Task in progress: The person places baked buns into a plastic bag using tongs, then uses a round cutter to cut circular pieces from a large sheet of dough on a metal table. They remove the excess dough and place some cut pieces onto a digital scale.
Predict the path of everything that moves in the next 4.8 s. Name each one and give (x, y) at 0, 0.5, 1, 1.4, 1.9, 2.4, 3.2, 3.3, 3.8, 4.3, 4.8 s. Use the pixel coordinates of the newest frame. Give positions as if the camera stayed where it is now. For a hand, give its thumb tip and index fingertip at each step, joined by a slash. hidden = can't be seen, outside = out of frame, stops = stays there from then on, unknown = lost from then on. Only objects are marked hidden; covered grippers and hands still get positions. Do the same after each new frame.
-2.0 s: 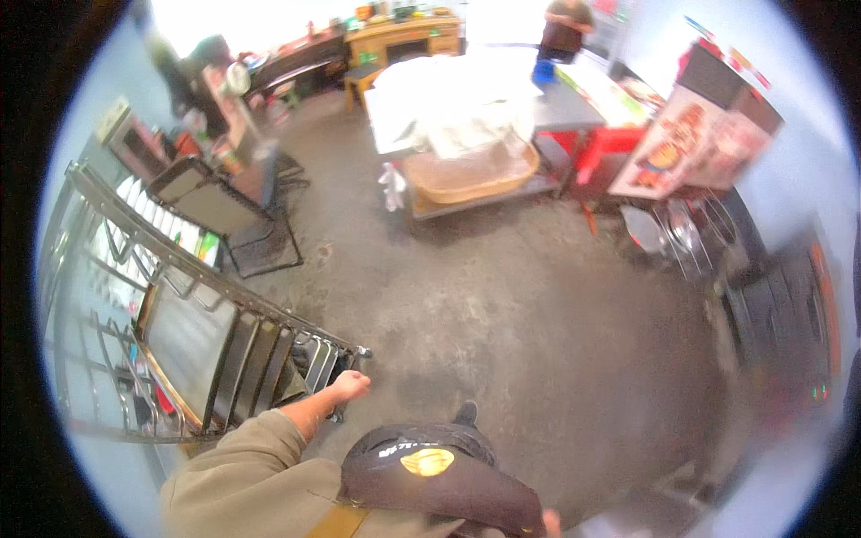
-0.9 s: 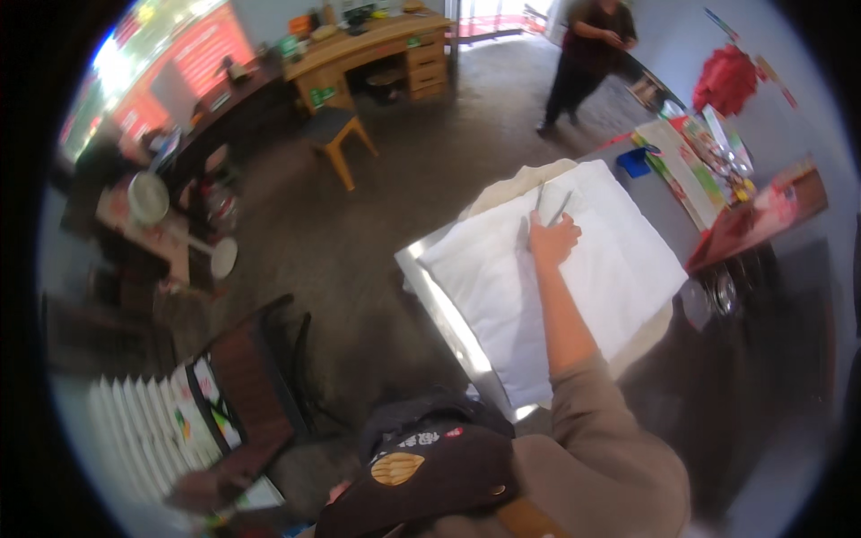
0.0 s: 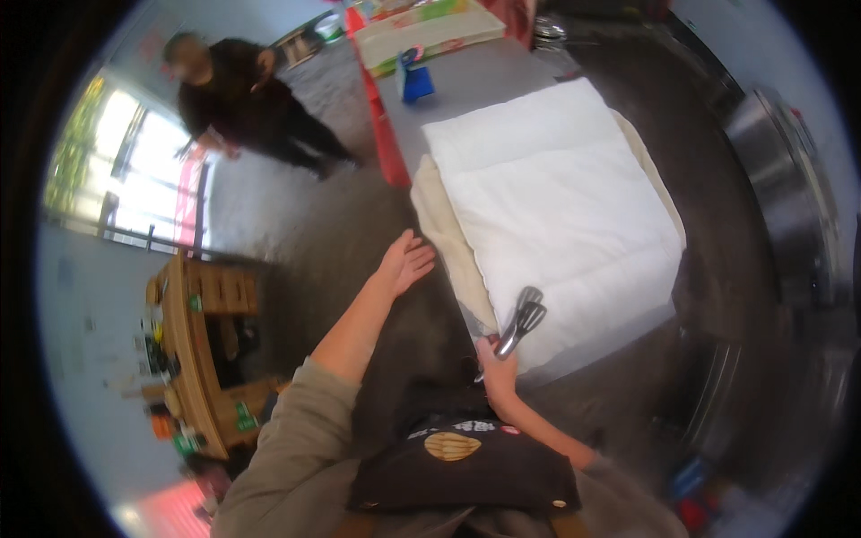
metal tongs: (514, 330) (552, 351) (714, 273) (631, 221) (647, 230) stops
white quilted cover: (552, 215) (559, 209) (639, 187) (632, 191) (667, 195) stops
beige cloth: (447, 242) (466, 257) (603, 195) (583, 193) (613, 201) stops
clear plastic bag: hidden hidden hidden hidden hidden (471, 333) (475, 402) (479, 457) (528, 395) (499, 298) (513, 264)
left hand: (413, 228)/(428, 234) (443, 184)/(434, 183) (595, 113)/(590, 103) (551, 135)/(559, 114) (503, 155)/(524, 136) (444, 285)/(461, 284) (442, 344)/(453, 347) (452, 348)/(460, 351) (558, 379)/(569, 376) (484, 283)/(503, 285) (527, 228)/(528, 232)
right hand: (483, 336)/(488, 346) (520, 342)/(524, 348) (685, 273)/(692, 280) (627, 241)/(650, 251) (589, 373)/(600, 377) (474, 342)/(469, 338) (477, 429)/(472, 429) (475, 468)/(472, 464) (549, 417)/(559, 395) (510, 291)/(510, 278) (542, 304)/(536, 298)

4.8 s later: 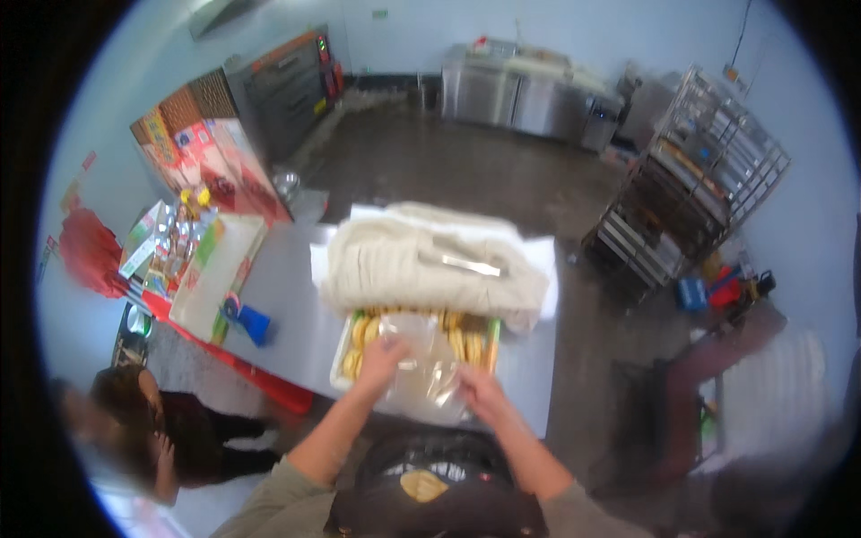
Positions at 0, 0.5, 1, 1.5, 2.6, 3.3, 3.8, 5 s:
metal tongs: (461, 261) (461, 261) (461, 261) (461, 261) (481, 363) (469, 346) (484, 338) (463, 340)
clear plastic bag: (422, 370) (418, 359) (412, 396) (391, 309) (362, 375) (374, 366) (385, 349) (365, 347)
round golden bun: (464, 351) (464, 351) (464, 351) (464, 351) (464, 351) (458, 325) (458, 305) (362, 330)
left hand: (405, 345)/(409, 346) (411, 387)/(410, 382) (391, 371)/(392, 369) (325, 324)/(326, 318) (326, 354)/(327, 351) (330, 375)/(333, 367) (358, 327)/(363, 323) (333, 344)/(353, 353)
right hand: (462, 367)/(455, 369) (412, 361)/(417, 382) (440, 393)/(452, 381) (435, 353)/(439, 330) (477, 382)/(510, 389) (473, 356)/(499, 361) (490, 372)/(506, 368) (495, 352)/(485, 369)

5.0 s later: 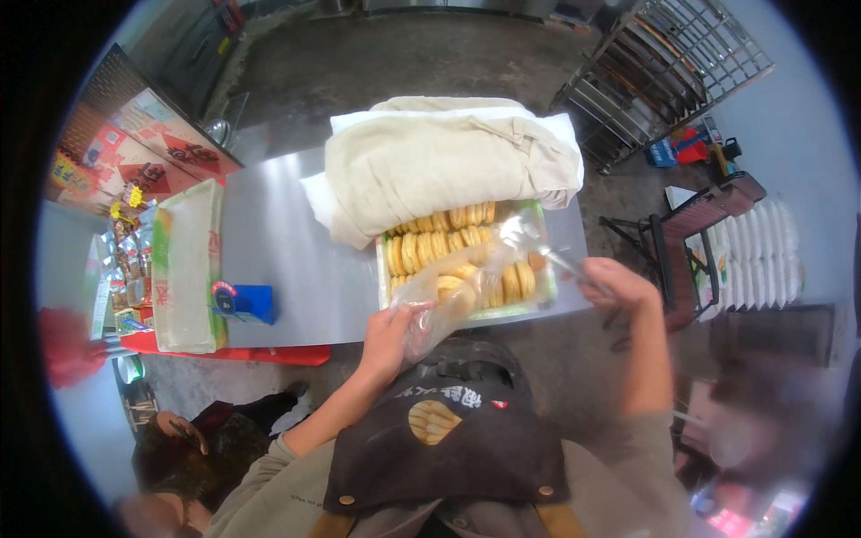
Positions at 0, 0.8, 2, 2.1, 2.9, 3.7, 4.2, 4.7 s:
metal tongs: (554, 258) (499, 260) (511, 263) (511, 264) (486, 264) (492, 274) (433, 319) (502, 251)
clear plastic bag: (447, 296) (456, 306) (428, 285) (429, 284) (398, 311) (395, 295) (392, 296) (414, 311)
round golden bun: (460, 285) (461, 284) (444, 260) (445, 259) (412, 293) (413, 288) (415, 291) (419, 299)
round golden bun: (474, 242) (474, 242) (474, 242) (474, 242) (474, 242) (474, 245) (392, 299) (396, 317)
left hand: (408, 307)/(432, 307) (424, 358)/(445, 362) (368, 305)/(394, 302) (368, 304)/(394, 302) (349, 311)/(376, 328) (356, 274)/(381, 291) (330, 282)/(353, 285) (331, 287)/(350, 297)
right hand: (582, 261)/(565, 277) (503, 276)/(528, 278) (524, 283)/(541, 280) (520, 282)/(538, 280) (487, 276)/(513, 278) (498, 283)/(508, 286) (444, 332)/(457, 318) (505, 262)/(519, 254)

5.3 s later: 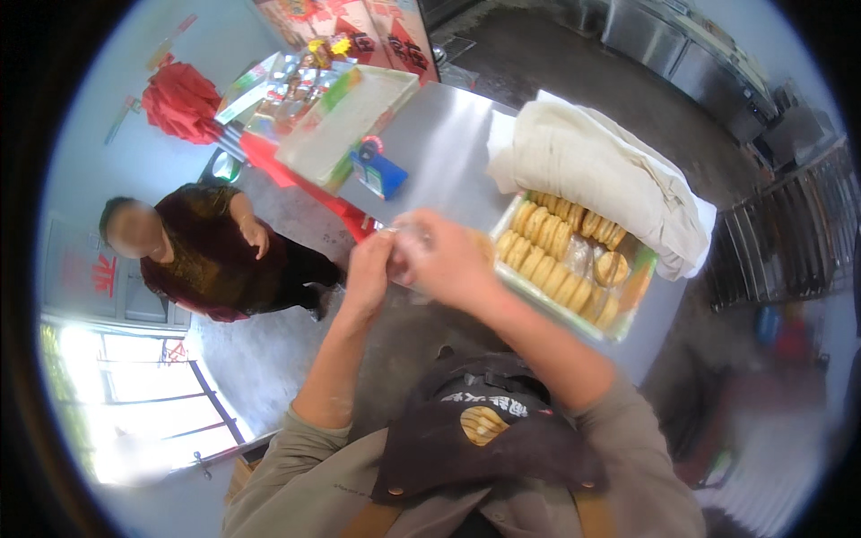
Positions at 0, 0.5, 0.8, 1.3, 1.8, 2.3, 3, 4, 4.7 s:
metal tongs: (605, 280) (605, 280) (605, 280) (605, 280) (597, 272) (611, 296) (619, 287) (591, 279) (691, 209)
white quilted cover: (612, 148) (612, 148) (612, 148) (612, 148) (612, 148) (612, 148) (612, 148) (612, 148) (627, 158)
clear plastic bag: (410, 256) (315, 289) (289, 292) (265, 304) hidden hidden hidden hidden hidden
round golden bun: (399, 264) (324, 282) (298, 290) hidden hidden hidden hidden hidden hidden
round golden bun: (389, 276) (329, 298) (292, 299) hidden hidden hidden hidden hidden hidden
round golden bun: (611, 269) (611, 269) (611, 269) (611, 269) (611, 269) (617, 266) (595, 254) (572, 250) (572, 250)
left hand: (380, 223)/(405, 239) (284, 253)/(295, 251) (260, 266)/(264, 268) (270, 298)/(273, 305) (494, 226)/(492, 228) (597, 239)/(593, 239) (508, 228)/(510, 230) (513, 240)/(515, 242) (534, 150)/(514, 142)
right hand: (406, 232)/(401, 232) (440, 362)/(438, 351) (505, 389)/(508, 380) (604, 300)/(614, 298) (589, 293)/(618, 269) (611, 316)/(616, 314) (615, 303)/(612, 313) (578, 297)/(597, 292) (681, 229)/(702, 226)

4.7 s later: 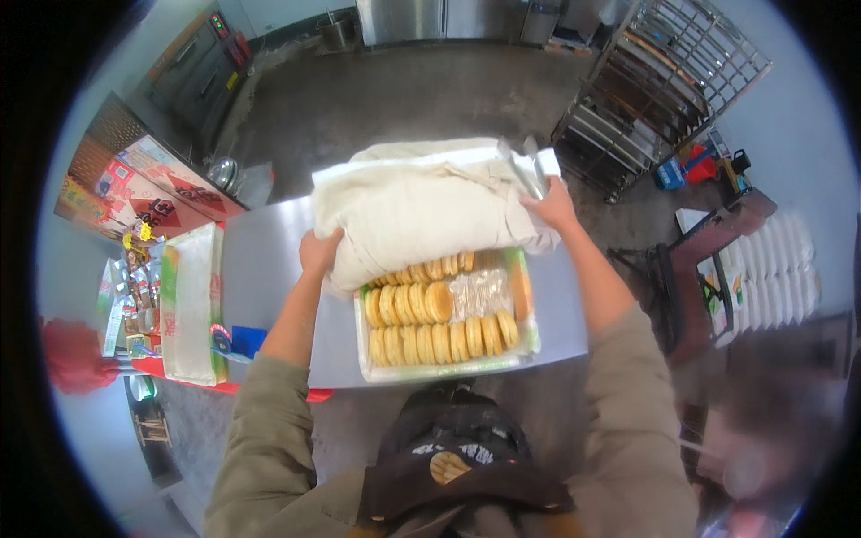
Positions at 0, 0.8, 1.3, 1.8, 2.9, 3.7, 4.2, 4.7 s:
metal tongs: (526, 171) (558, 305) (480, 300) (480, 300) hidden hidden hidden hidden
white quilted cover: (433, 167) (436, 251) (436, 251) (436, 251) hidden hidden hidden hidden
beige cloth: (430, 218) (436, 365) (436, 365) (436, 365) hidden hidden hidden hidden
left hand: (343, 232)/(325, 233) (311, 394)/(300, 388) (453, 340)/(430, 331) (580, 185)/(573, 173) (462, 101)/(463, 105) outside outside outside
right hand: (528, 197)/(548, 177) (569, 340)/(581, 316) (606, 342)/(601, 328) (661, 312)/(664, 309) (530, 90)/(531, 94) (534, 31)/(533, 34) (533, 15)/(532, 17) outside

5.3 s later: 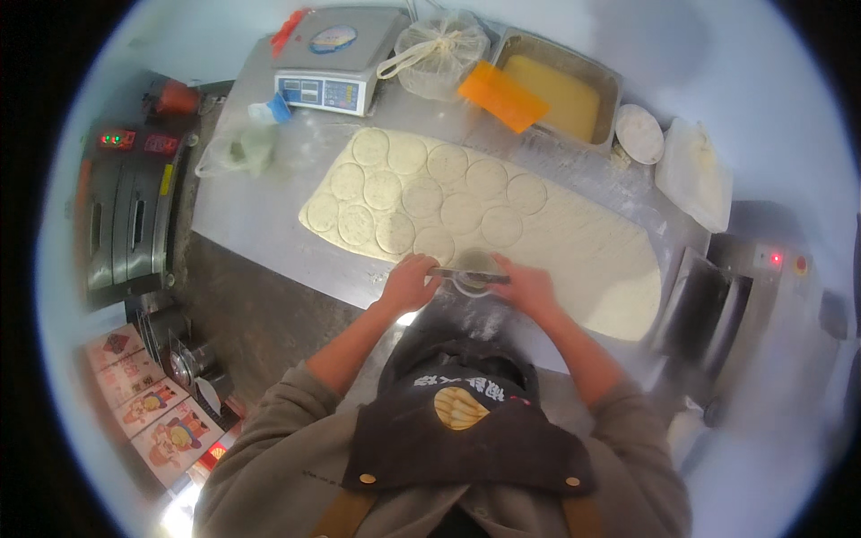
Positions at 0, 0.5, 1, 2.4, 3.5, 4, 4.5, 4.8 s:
round metal dough cutter with handle bar: (472, 274) (475, 266) (474, 264) (478, 278) (565, 213) (562, 214) (554, 247) (541, 251)
left hand: (439, 277)/(436, 267) (440, 265)/(440, 257) (438, 265)/(439, 256) (429, 267)/(421, 275) (527, 201)/(518, 211) (525, 207)/(513, 214) (510, 237)/(502, 244) (498, 242)/(489, 250)
right hand: (491, 288)/(497, 255) (494, 282)/(502, 253) (493, 282)/(500, 251) (508, 264)/(513, 275) (596, 190)/(598, 203) (594, 197)/(594, 206) (591, 222)/(593, 234) (578, 224)/(579, 233)

